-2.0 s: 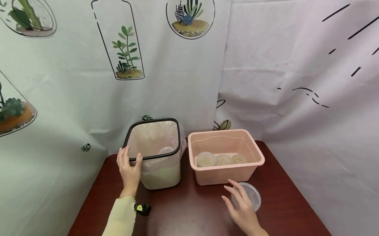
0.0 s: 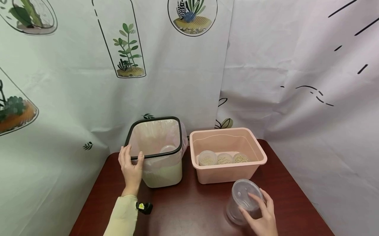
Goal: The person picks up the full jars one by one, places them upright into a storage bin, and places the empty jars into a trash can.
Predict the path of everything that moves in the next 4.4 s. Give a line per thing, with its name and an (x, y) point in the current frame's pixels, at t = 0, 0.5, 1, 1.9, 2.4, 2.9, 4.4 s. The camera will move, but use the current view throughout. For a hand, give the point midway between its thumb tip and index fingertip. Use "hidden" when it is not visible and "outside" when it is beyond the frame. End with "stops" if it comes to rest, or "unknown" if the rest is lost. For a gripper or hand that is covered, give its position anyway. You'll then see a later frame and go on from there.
empty clear plastic jar with lid: (245, 201) (240, 190) (234, 170) (201, 143) (188, 134) (173, 130) (150, 139)
right hand: (243, 206) (241, 198) (238, 183) (203, 153) (188, 144) (170, 139) (148, 146)

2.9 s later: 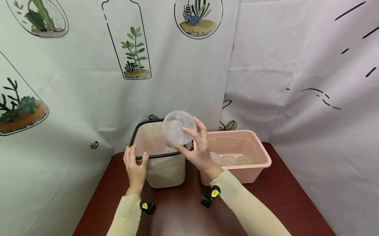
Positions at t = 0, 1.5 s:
empty clear plastic jar with lid: (178, 130) (154, 139)
right hand: (175, 139) (153, 146)

